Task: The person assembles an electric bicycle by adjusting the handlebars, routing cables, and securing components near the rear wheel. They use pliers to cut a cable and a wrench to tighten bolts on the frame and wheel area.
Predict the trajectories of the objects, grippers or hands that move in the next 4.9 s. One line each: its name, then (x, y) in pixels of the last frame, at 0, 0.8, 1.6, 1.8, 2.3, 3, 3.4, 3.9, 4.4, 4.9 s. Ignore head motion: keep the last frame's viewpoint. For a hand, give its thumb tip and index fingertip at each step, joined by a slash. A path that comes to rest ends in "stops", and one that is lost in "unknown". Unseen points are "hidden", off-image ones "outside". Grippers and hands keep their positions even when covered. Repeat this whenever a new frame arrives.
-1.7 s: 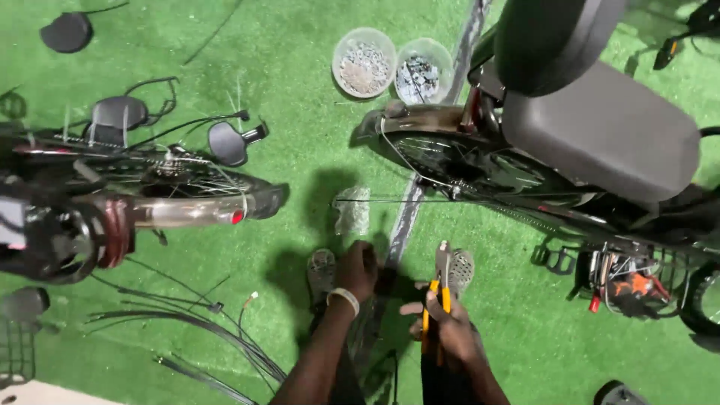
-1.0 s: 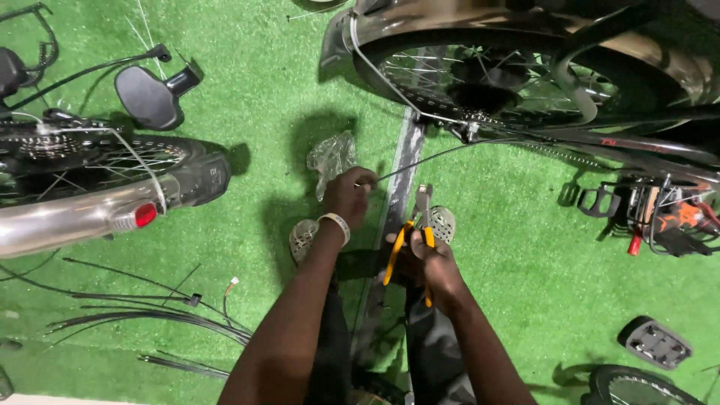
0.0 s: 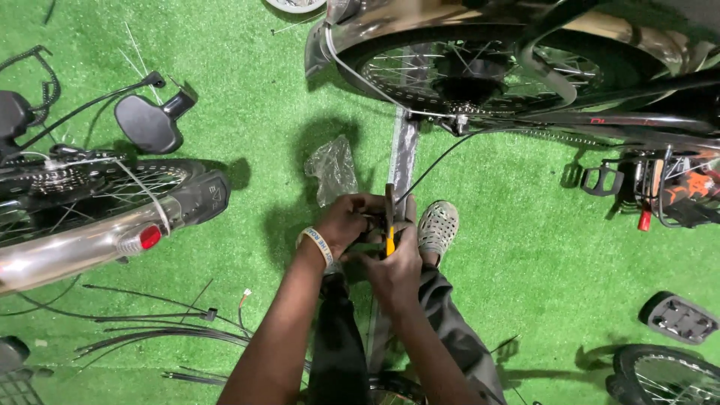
yellow-handled cutting pliers: (389, 227) (409, 228) (405, 237) (405, 236) (413, 228) (416, 220) (412, 217) (412, 213) (406, 239) (425, 264)
long black cable housing: (432, 166) (443, 160) (444, 158) (443, 158) (443, 156) (447, 153) (443, 154) (442, 148) (437, 135) (424, 141)
left hand: (376, 223)/(394, 204) (397, 192)/(401, 196) (402, 198)/(399, 188) (399, 196)/(397, 189) (396, 190)/(397, 185) (393, 189)/(392, 186) (394, 184)/(392, 182) (393, 185)/(396, 185) (387, 153)/(393, 148) (367, 196)/(364, 188)
right hand: (338, 243)/(394, 222) (381, 245)/(404, 215) (405, 244)/(397, 230) (404, 250)/(406, 214) (413, 242)/(408, 201) (409, 236)/(403, 197) (410, 229)/(402, 234) (392, 242)/(404, 234) (398, 234)/(399, 255) (416, 257)/(409, 266)

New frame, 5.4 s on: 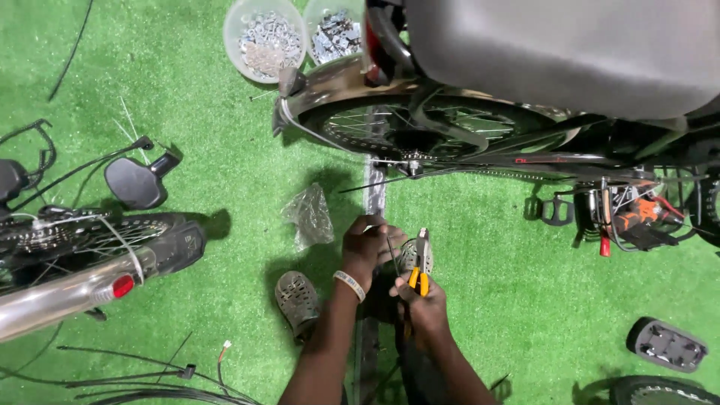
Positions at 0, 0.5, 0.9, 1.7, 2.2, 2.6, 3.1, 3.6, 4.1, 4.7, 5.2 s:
yellow-handled cutting pliers: (420, 272) (509, 283) (548, 304) (582, 354) (602, 304) (589, 260) (651, 192) stops
short piece of black cable housing: (393, 254) (426, 271) (446, 278) (549, 312) (617, 334) (617, 334) (617, 334) hidden hidden hidden hidden
left hand: (386, 224)/(385, 224) (443, 260)/(445, 255) (552, 272)/(546, 278) (713, 381)/(714, 362) outside outside outside outside outside unknown
right hand: (397, 281)/(401, 284) (513, 285)/(521, 283) (622, 315)/(616, 311) outside/(709, 390) outside (698, 276)/(678, 276) outside outside unknown

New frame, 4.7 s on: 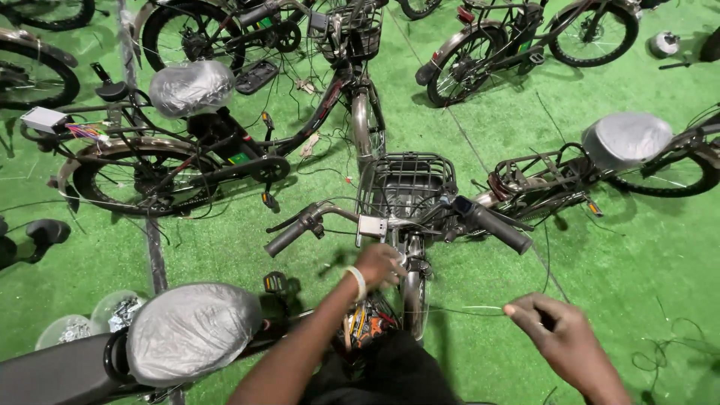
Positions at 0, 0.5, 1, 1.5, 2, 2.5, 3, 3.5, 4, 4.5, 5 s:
thin silver brake wire: (467, 307) (443, 203) (427, 210) (450, 213) (632, 134) (489, 141) (496, 130) (494, 127) (495, 128) (497, 130) (501, 130)
left hand: (394, 268)/(402, 259) (321, 115)/(313, 104) (299, 156)/(291, 156) (488, 87)/(500, 73) (556, 131)/(573, 129) (395, 175)/(401, 165) (405, 181)/(419, 173) (407, 181)/(422, 174) (409, 181)/(423, 174) stops
right hand: (511, 311)/(509, 318) (566, 280)/(562, 273) (461, 207)/(453, 205) (463, 221)/(456, 218) (473, 133)/(458, 142) (459, 128)/(450, 131) (475, 118)/(462, 129) stops

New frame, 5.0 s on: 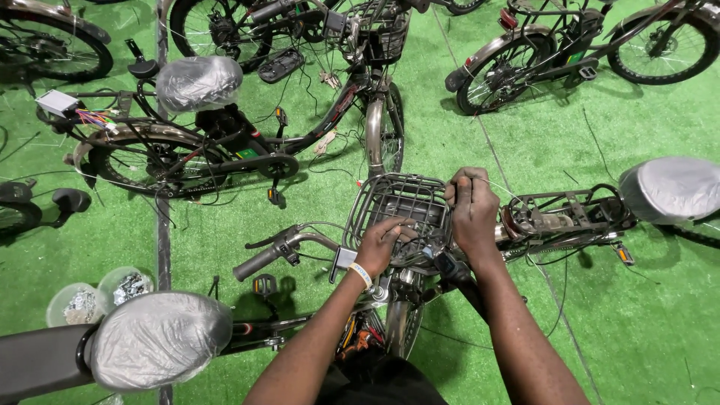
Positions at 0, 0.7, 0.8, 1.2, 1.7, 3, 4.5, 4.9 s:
thin silver brake wire: (501, 188) (502, 188) (502, 188) (501, 189) (498, 188) (465, 172) (470, 180) (482, 171)
right hand: (466, 176)/(454, 183) (465, 177)/(453, 185) (464, 177)/(453, 185) (466, 178)/(454, 187) (455, 181)/(444, 189) (445, 177)/(438, 171) (455, 181)/(449, 187) (436, 196)/(439, 197)

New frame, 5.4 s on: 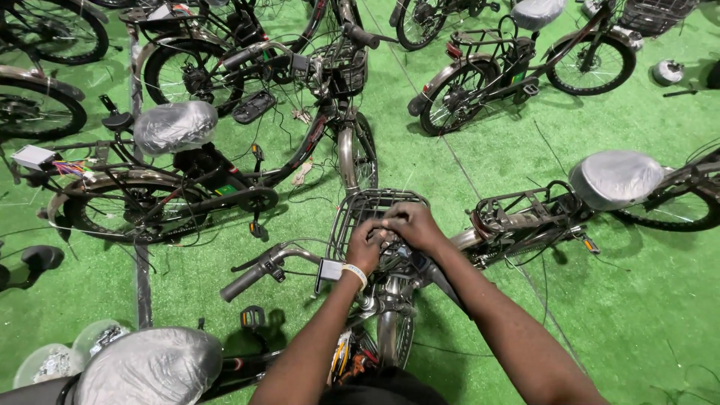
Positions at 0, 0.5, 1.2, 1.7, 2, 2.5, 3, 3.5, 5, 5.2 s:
thin silver brake wire: (405, 187) (434, 178) (416, 191) (410, 196) (426, 200) (449, 206) (443, 203) (428, 203) (432, 203) (431, 198)
left hand: (380, 232)/(387, 228) (377, 234)/(386, 231) (373, 234)/(381, 230) (373, 236)/(381, 232) (369, 235)/(380, 232) (374, 238)/(383, 232) (372, 236)/(378, 231) (373, 234)/(380, 228) (370, 230)/(374, 224) (369, 230)/(372, 223)
right hand: (388, 218)/(389, 214) (407, 193)/(409, 190) (394, 205)/(396, 205) (393, 204)/(394, 204) (397, 204)/(398, 205) (401, 199)/(397, 212) (392, 201)/(391, 206) (393, 192)/(390, 198) (388, 198)/(386, 213) (397, 192)/(391, 205)

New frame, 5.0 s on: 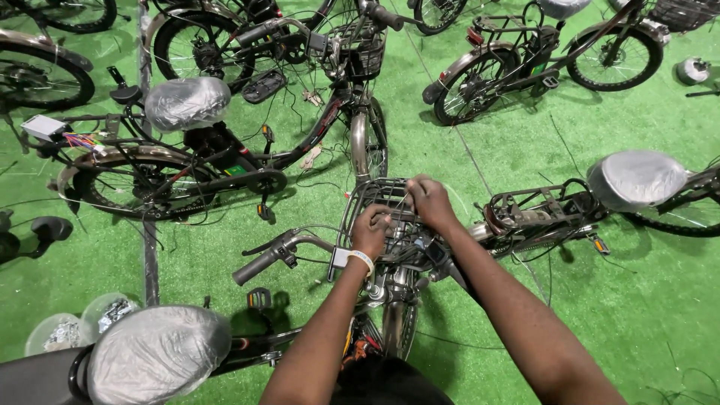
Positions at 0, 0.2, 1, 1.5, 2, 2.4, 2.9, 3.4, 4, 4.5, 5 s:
thin silver brake wire: (452, 191) (452, 186) (411, 204) (410, 210) (417, 205) (448, 235) (451, 217) (400, 177) (396, 190) (393, 200) (394, 188)
left hand: (386, 216)/(391, 210) (385, 215)/(389, 208) (384, 213)/(390, 208) (384, 213)/(391, 212) (377, 208)/(384, 206) (400, 226)/(407, 225) (403, 224)/(411, 224) (385, 216)/(390, 212) (385, 217)/(387, 213) (385, 215)/(385, 212) (379, 214)/(381, 209)
right hand: (407, 184)/(404, 199) (417, 178)/(410, 191) (415, 180)/(409, 196) (422, 198)/(424, 204) (441, 218)/(440, 203) (470, 256)/(478, 260) (489, 230)/(492, 230) (390, 188)/(394, 188) (393, 194)/(395, 194) (396, 186)/(398, 191) (396, 188)/(401, 180)

